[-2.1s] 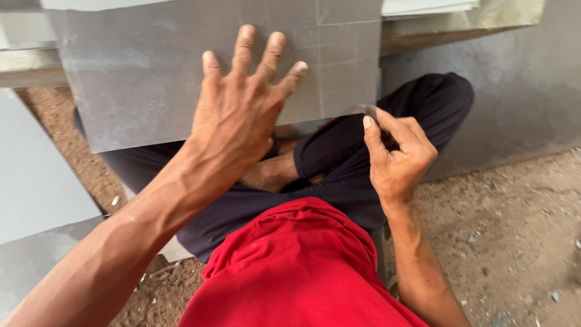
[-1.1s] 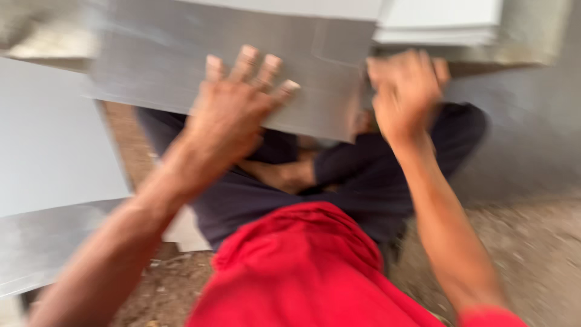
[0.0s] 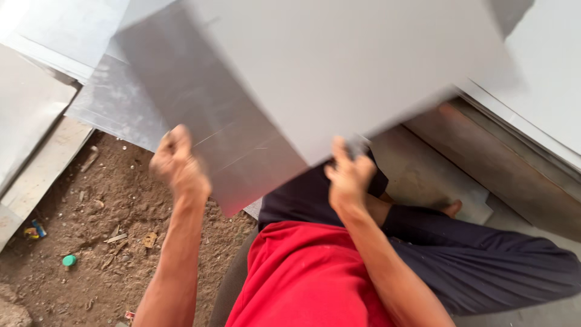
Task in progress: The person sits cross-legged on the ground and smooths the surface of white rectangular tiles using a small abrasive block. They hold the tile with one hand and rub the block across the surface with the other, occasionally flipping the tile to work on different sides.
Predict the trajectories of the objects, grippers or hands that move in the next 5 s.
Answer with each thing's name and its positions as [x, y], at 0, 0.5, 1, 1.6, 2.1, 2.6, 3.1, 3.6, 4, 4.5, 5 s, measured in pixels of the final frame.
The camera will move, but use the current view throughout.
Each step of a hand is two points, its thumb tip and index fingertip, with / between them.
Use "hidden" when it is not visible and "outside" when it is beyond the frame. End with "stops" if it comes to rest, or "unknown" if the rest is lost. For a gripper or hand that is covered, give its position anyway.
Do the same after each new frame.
small flat metal scribing tool: [357, 147] [322, 133] [438, 204] [573, 170] [491, 247] [535, 241] [566, 271] [538, 258] [535, 290] [497, 273] [462, 258]
grey sheet with bare metal end: [304, 68] [185, 33] [349, 73] stops
grey sheet with bare metal end: [540, 77] [540, 77] [468, 73] [403, 70] [402, 92] [404, 101] [415, 100] [409, 107] [407, 100] [413, 96] [425, 113]
left hand: [176, 117]/[182, 141] [134, 87]/[118, 90] unknown
right hand: [340, 139]/[342, 146] [315, 135]/[312, 128] [433, 209]/[442, 201] [578, 190]/[577, 183] [470, 257]/[474, 253] [529, 228]/[542, 228] [568, 247]/[572, 248] [525, 244]/[535, 246] [547, 274]/[557, 273] [537, 220]/[535, 214] [486, 277]/[477, 279]

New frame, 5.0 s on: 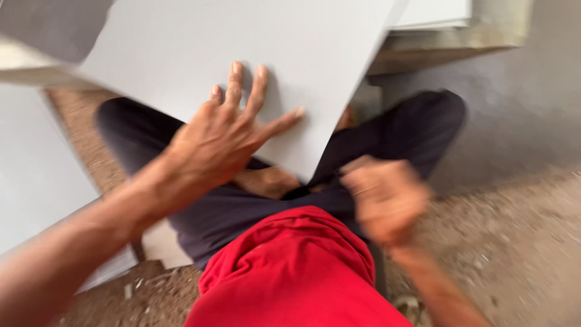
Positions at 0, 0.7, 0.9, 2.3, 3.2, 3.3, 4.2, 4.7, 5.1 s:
small flat metal scribing tool: [345, 174] [356, 77] hidden [425, 101] [363, 93] [356, 61] [415, 130] [345, 36] [307, 185]
grey sheet with bare metal end: [227, 55] [213, 62] [210, 65] [215, 47] [198, 58] [204, 57] [113, 66] [156, 69] [169, 70]
left hand: [243, 131]/[285, 113] [229, 143]/[273, 113] [234, 137]/[271, 105] [250, 127]/[293, 76] [224, 116]/[282, 80] [239, 115]/[283, 80] [133, 151]/[183, 116] [228, 136]/[265, 94] [246, 126]/[282, 78]
right hand: [370, 174]/[368, 179] [362, 82]/[367, 74] [342, 89]/[328, 88] [424, 91]/[418, 82] [377, 103]/[380, 94] [362, 84]/[362, 78] [415, 124]/[409, 117] [357, 49]/[353, 42] [326, 170]/[325, 169]

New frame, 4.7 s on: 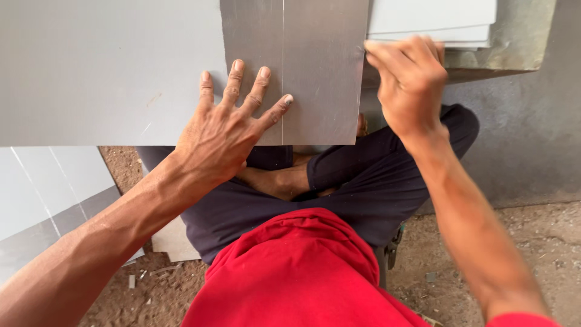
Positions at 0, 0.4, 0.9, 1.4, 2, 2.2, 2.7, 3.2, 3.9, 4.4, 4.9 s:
small flat metal scribing tool: [366, 49] [315, 196] [296, 121] [384, 132] [312, 138] [385, 149] [334, 126] [429, 144] [353, 43] [360, 70] [368, 97]
grey sheet with bare metal end: [172, 68] [184, 68] [187, 78] [196, 72] [192, 73] [181, 60] [184, 42] [247, 65] [227, 53] stops
left hand: [238, 139]/[279, 101] [257, 131]/[298, 86] [262, 129]/[308, 70] [261, 128]/[305, 83] [252, 126]/[297, 78] [220, 123]/[283, 80] [257, 112]/[289, 71] [185, 121]/[252, 106] [250, 123]/[285, 83] [260, 122]/[293, 77] [270, 113]/[307, 63]
right hand: [377, 63]/[373, 56] [335, 181]/[335, 181] [314, 116]/[319, 114] [394, 139]/[393, 128] [331, 131]/[333, 130] [388, 130]/[392, 124] [349, 84]/[337, 73] [422, 150]/[417, 144] [373, 54]/[366, 54] [347, 87]/[338, 81] [368, 99]/[372, 92]

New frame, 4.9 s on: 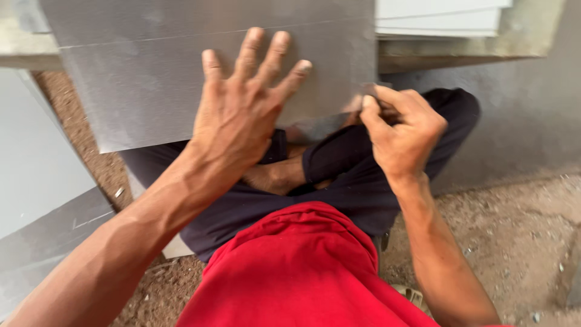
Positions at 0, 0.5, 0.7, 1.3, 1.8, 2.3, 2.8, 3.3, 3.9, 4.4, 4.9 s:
small flat metal scribing tool: [370, 96] [411, 120] [389, 109] [370, 123] [319, 143] [376, 176] [300, 198] [60, 292] [258, 201] [328, 149] [277, 168]
grey sheet with bare metal end: [218, 50] [218, 46] [226, 51] [185, 56] [194, 68] [228, 54] [151, 93] outside outside stops
plain light grey sheet: [440, 7] [440, 7] [440, 7] [440, 7] [440, 7] [440, 7] [440, 7] [440, 7] [135, 10] outside [49, 64]
left hand: [267, 114]/[306, 61] [266, 118]/[303, 64] [269, 109]/[304, 63] [235, 124]/[285, 85] [219, 126]/[262, 100] [279, 231]/[292, 199] [130, 244]/[131, 242] outside outside [164, 187]/[186, 113] [180, 175]/[233, 119]
right hand: [370, 98]/[375, 90] [419, 101]/[414, 92] [390, 117]/[394, 106] [378, 116]/[383, 108] [339, 121]/[325, 114] [370, 177]/[364, 179] [256, 199]/[280, 205] [45, 315]/[81, 295] [255, 210]/[255, 196] [334, 163]/[341, 153] [290, 138]/[278, 139]

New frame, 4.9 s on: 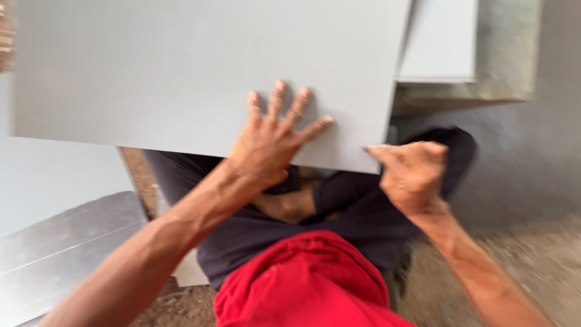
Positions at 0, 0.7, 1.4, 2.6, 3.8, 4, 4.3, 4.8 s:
small flat metal scribing tool: [370, 150] [395, 127] [457, 148] [383, 98] [366, 88] [349, 102] [358, 90] [383, 122]
plain light grey sheet: [204, 73] [228, 86] [238, 89] [233, 82] [231, 92] [223, 90] [238, 96] [238, 91]
left hand: [277, 162]/[328, 113] [303, 142]/[337, 95] [297, 132]/[350, 92] [293, 134]/[333, 104] [252, 154]/[291, 124] [256, 152]/[287, 119] [269, 150]/[301, 115] [283, 140]/[320, 96]
right hand: [382, 125]/[371, 126] [397, 133]/[405, 123] [446, 125]/[447, 122] [387, 105]/[383, 104] [379, 99]/[379, 93] [359, 110]/[345, 111] [368, 121]/[359, 113] [387, 132]/[392, 122]

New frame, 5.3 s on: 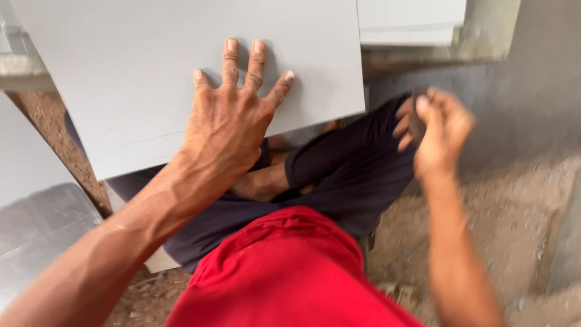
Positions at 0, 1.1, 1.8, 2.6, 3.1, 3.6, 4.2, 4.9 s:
small flat metal scribing tool: [417, 116] [325, 77] [398, 140] [343, 44] [362, 110] [383, 121] [283, 140] [331, 66]
plain light grey sheet: [204, 64] [182, 68] [147, 60] [164, 78] [170, 76] [165, 78] [180, 77] [162, 78]
left hand: [261, 127]/[290, 80] [238, 126]/[265, 96] [120, 139]/[182, 126] [250, 137]/[289, 99] [267, 127]/[309, 76] [258, 123]/[303, 77] [254, 125]/[303, 71] [254, 128]/[285, 93]
right hand: [422, 97]/[416, 92] [331, 84]/[327, 81] [390, 139]/[387, 133] [349, 58]/[338, 57] [366, 122]/[371, 113] [377, 103]/[380, 101] [298, 132]/[302, 127] [340, 86]/[335, 82]

